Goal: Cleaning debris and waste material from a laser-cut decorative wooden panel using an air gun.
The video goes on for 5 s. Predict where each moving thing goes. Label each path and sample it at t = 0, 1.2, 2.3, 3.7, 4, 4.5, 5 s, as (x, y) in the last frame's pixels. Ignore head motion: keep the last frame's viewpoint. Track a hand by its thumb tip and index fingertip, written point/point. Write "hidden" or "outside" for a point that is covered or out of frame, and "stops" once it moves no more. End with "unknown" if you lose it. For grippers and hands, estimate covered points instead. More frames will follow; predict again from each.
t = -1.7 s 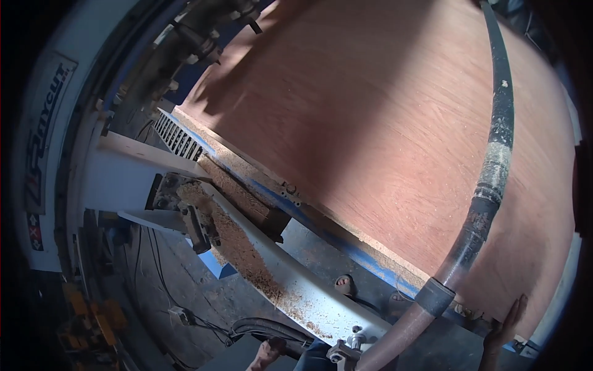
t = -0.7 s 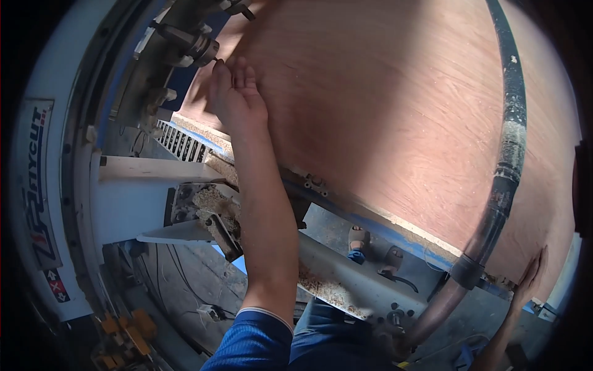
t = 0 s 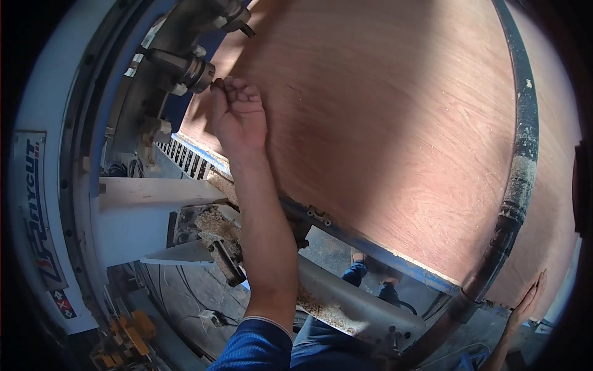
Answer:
left hand: (209, 90)/(216, 82) (204, 94)/(190, 106) (212, 56)/(209, 79) (190, 127)/(216, 88) (218, 59)/(213, 80) (212, 60)/(199, 82) (211, 61)/(204, 84)

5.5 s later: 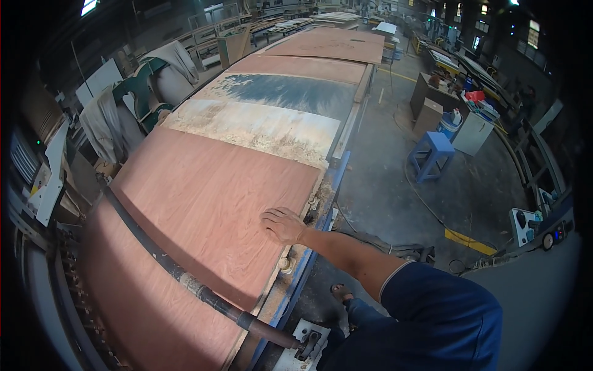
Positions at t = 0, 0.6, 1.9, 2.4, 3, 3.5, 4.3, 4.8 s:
left hand: outside outside (374, 180)/(371, 184) (364, 179)/(362, 181) (387, 86)/(383, 85) (372, 67)/(366, 64) (359, 69)/(353, 65) (359, 66)/(352, 66)
right hand: (267, 231)/(263, 226) (385, 272)/(389, 272) (428, 208)/(427, 210) (422, 172)/(422, 176) (424, 134)/(424, 134) (411, 100)/(411, 103) (374, 55)/(371, 54) (370, 50)/(368, 50)

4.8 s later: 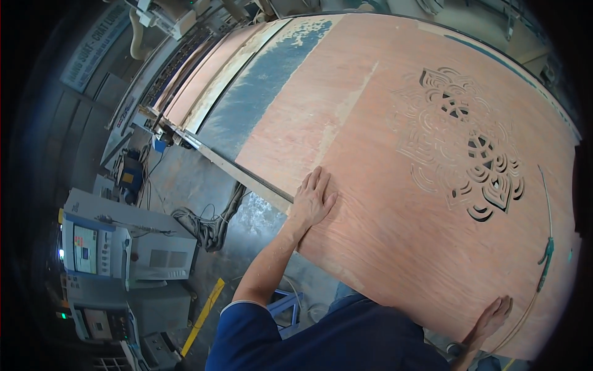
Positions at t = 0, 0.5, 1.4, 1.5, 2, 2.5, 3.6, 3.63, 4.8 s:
left hand: (334, 195)/(325, 173) (318, 191)/(312, 173) (326, 190)/(320, 170) unknown
right hand: (500, 300)/(508, 297) (493, 299)/(501, 295) (496, 298)/(504, 295) (497, 283)/(504, 278) (495, 184)/(494, 181) (490, 182)/(494, 188) (495, 173)/(491, 175) (496, 176)/(493, 178) (495, 187)/(495, 188)

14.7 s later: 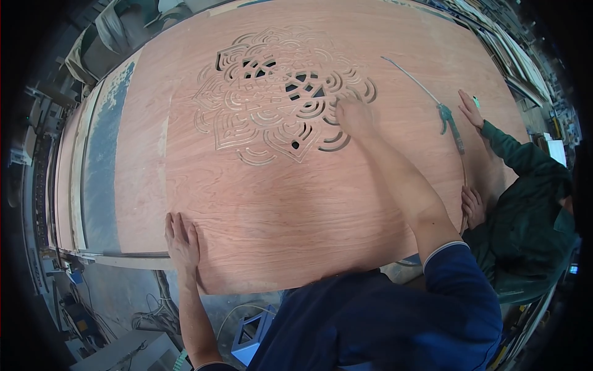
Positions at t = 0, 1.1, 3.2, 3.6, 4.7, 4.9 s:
right hand: (339, 106)/(342, 109) (296, 84)/(287, 78) (291, 85)/(282, 74) (296, 81)/(284, 72) (295, 69)/(289, 56) (346, 93)/(342, 81)

